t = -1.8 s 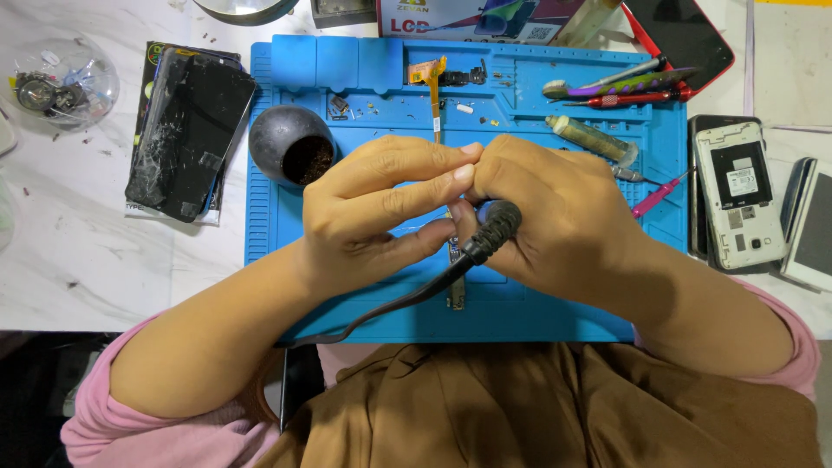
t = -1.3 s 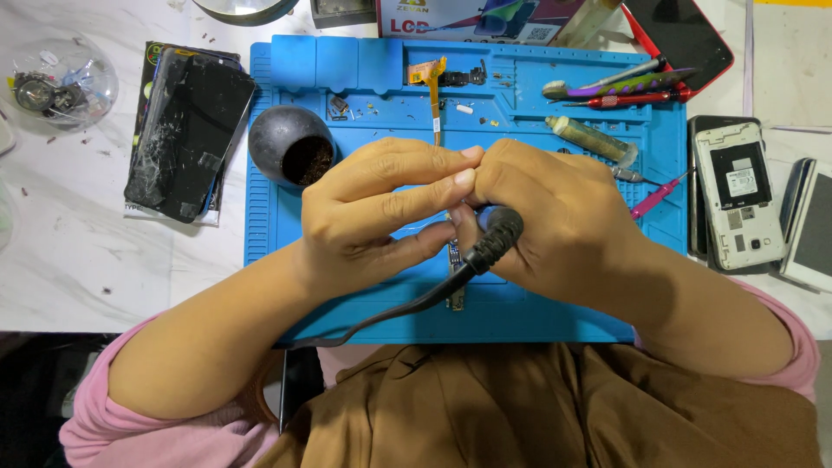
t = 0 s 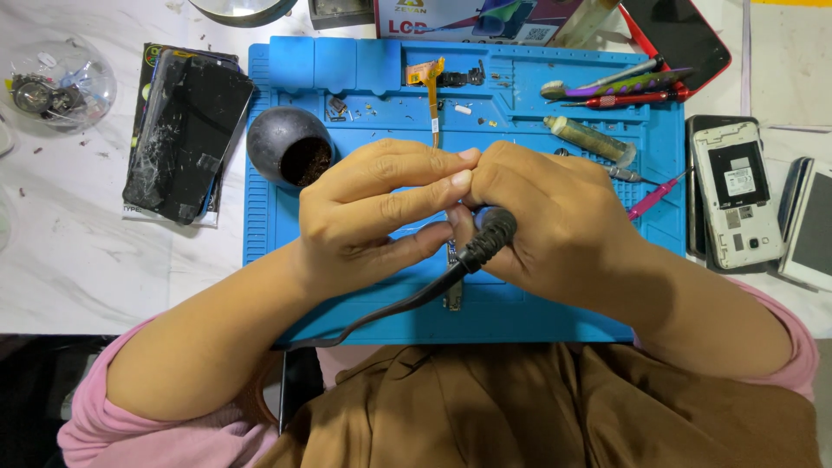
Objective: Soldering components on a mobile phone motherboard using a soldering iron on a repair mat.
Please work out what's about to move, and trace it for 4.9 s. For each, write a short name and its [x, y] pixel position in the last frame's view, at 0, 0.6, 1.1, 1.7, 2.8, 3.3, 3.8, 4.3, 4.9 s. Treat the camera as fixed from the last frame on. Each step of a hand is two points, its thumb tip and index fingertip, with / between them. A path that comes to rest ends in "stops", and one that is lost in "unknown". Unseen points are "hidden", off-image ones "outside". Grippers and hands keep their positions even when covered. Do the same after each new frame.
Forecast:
blue and black soldering iron: [493, 225] [491, 228] [503, 224] [465, 230] [467, 231] [460, 241] stops
phone motherboard: [452, 256] [452, 256] [457, 257] [454, 297] [458, 297] stops
left hand: [456, 226]/[462, 186] [460, 225]/[460, 194] [450, 241]/[420, 254] [446, 272]/[431, 267] [432, 269]/[416, 290] [443, 278]/[423, 286] [450, 281]/[421, 291] [451, 279]/[426, 281] [444, 281]/[419, 286]
right hand: [456, 207]/[476, 204] [453, 210]/[474, 208] [473, 193]/[494, 204] [451, 204]/[468, 207] [451, 208]/[468, 209] [450, 213]/[464, 218] stops

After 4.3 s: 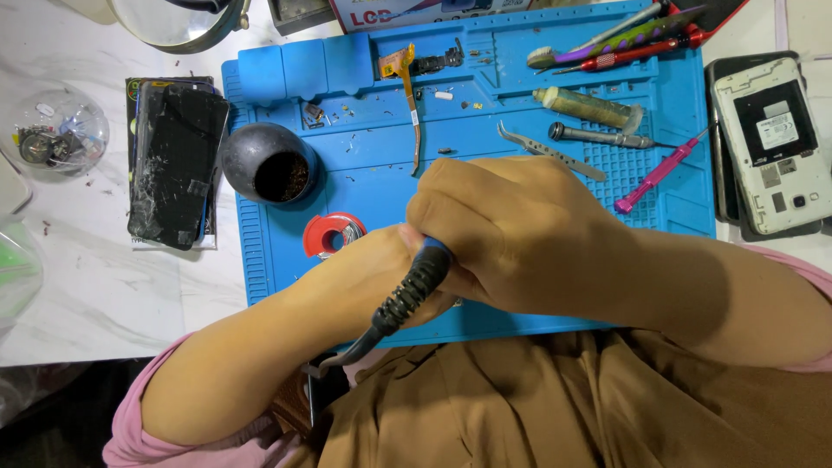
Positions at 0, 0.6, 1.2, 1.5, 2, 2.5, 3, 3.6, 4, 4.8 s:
blue and black soldering iron: [432, 256] [431, 259] [433, 248] [435, 259] [434, 252] [436, 258] [437, 253] [445, 260] [472, 246] [469, 255]
left hand: [452, 278]/[424, 283] [446, 280]/[420, 288] [436, 275]/[419, 291] [442, 281]/[428, 295] [449, 281]/[423, 286] [440, 277]/[419, 286] [443, 276]/[420, 284] [406, 226]/[404, 242] [399, 222]/[359, 229] [402, 206]/[411, 196]
right hand: [413, 234]/[437, 231] [410, 233]/[434, 229] [412, 232]/[438, 225] [413, 234]/[435, 234] [412, 232]/[438, 225] [413, 234]/[437, 231] [414, 226]/[439, 228] [418, 226]/[451, 230] [440, 193]/[471, 186] [439, 215]/[476, 212]

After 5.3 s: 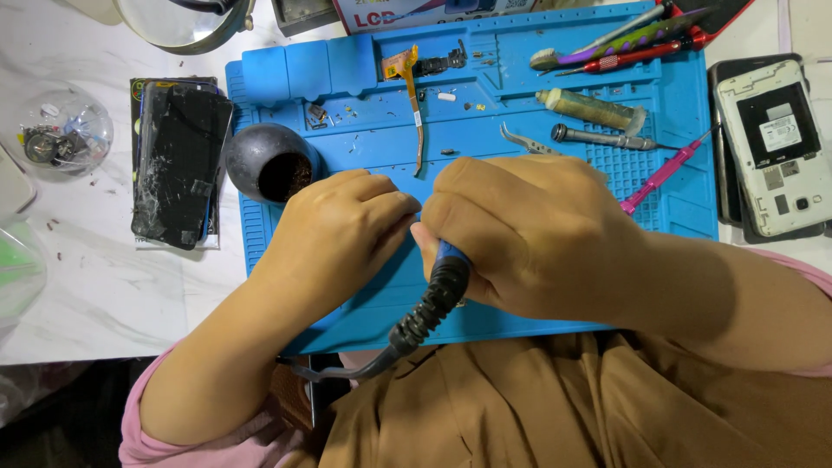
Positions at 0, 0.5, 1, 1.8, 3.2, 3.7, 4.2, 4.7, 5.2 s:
blue and black soldering iron: [451, 261] [442, 262] [438, 262] [435, 258] [436, 259] [437, 253] [434, 245] [439, 256] [437, 246]
left hand: [415, 216]/[404, 218] [410, 218]/[388, 229] [412, 219]/[391, 230] [408, 217]/[391, 230] [410, 217]/[391, 232] [407, 215]/[386, 234] [408, 213]/[383, 233] [388, 189]/[379, 193] [412, 240]/[399, 253]
right hand: [424, 224]/[459, 232] [415, 233]/[450, 240] [410, 234]/[443, 236] [414, 228]/[448, 235] [414, 228]/[448, 235] [413, 225]/[452, 231] [415, 222]/[443, 219] [418, 226]/[450, 228] [419, 227]/[442, 217]

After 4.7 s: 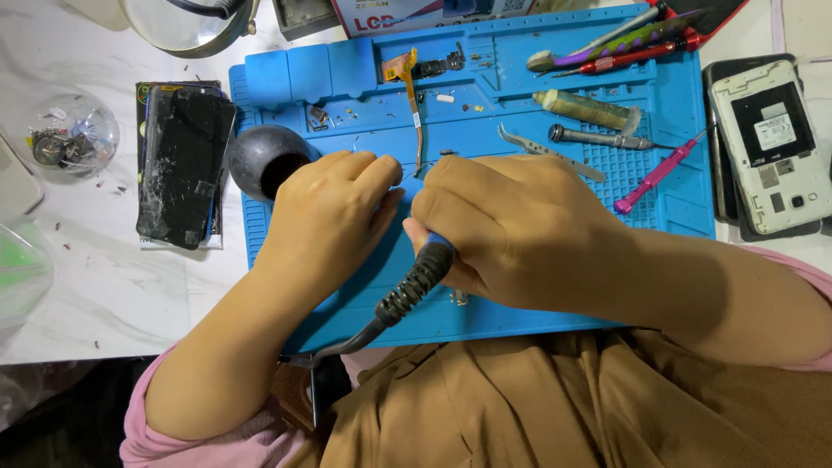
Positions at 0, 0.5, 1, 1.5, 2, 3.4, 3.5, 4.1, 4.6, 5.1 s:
blue and black soldering iron: [435, 251] [434, 241] [429, 245] [432, 257] [431, 254] [429, 238] [422, 241] [410, 239] [414, 242] [415, 244]
phone motherboard: [459, 295] [459, 295] [463, 298] [461, 299] [460, 298] [479, 297] stops
left hand: [388, 188]/[379, 192] [411, 238]/[398, 252] [456, 289]/[444, 280] [455, 286]/[432, 291] [459, 284]/[433, 283] [451, 273]/[439, 274] [447, 274]/[436, 276] [455, 280]/[447, 272] [453, 269]/[440, 261] [451, 278]/[437, 274]
right hand: [415, 222]/[446, 224] [416, 222]/[439, 213] [425, 210]/[437, 217] [415, 225]/[431, 226] [415, 232]/[435, 227] [415, 235]/[432, 219] [418, 233]/[429, 217] [410, 238]/[420, 210] [417, 229]/[425, 212] [420, 224]/[427, 216]

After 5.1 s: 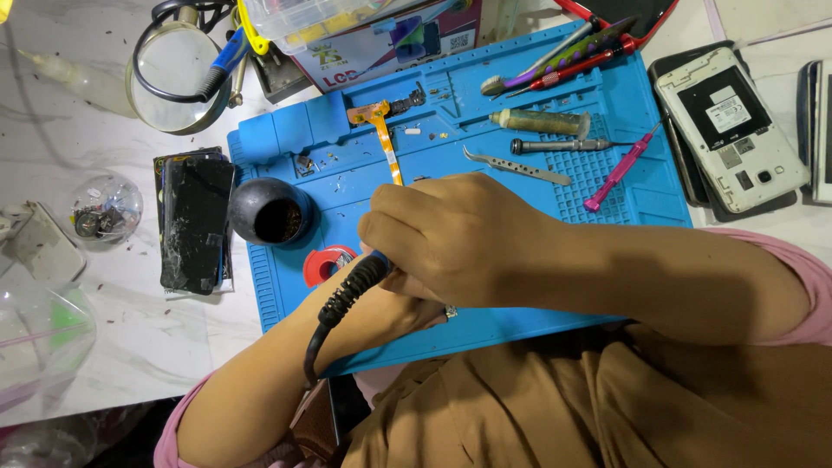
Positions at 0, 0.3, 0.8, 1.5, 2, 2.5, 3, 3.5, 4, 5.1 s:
blue and black soldering iron: [376, 265] [374, 263] [373, 263] [376, 266] [381, 265] [401, 276] [486, 234] [581, 184] [502, 291] [479, 287]
phone motherboard: [450, 311] [450, 311] [449, 310] [449, 310] [449, 308] [444, 283] [439, 259] [442, 243] [385, 205] [385, 215]
left hand: [436, 294]/[424, 292] [433, 291]/[425, 290] [430, 285]/[426, 285] [432, 286]/[423, 291] [441, 295]/[427, 296] [399, 277]/[390, 293] [403, 280]/[395, 261] [421, 272]/[413, 266] [404, 238]/[392, 257] [405, 254]/[387, 275]
right hand: [380, 247]/[382, 239] [381, 250]/[383, 240] [377, 252]/[382, 237] [380, 247]/[386, 241] [372, 267]/[383, 247] [389, 258]/[391, 276] [448, 270]/[468, 274] [521, 247]/[544, 248] [519, 348]/[508, 355] [498, 345]/[489, 344]

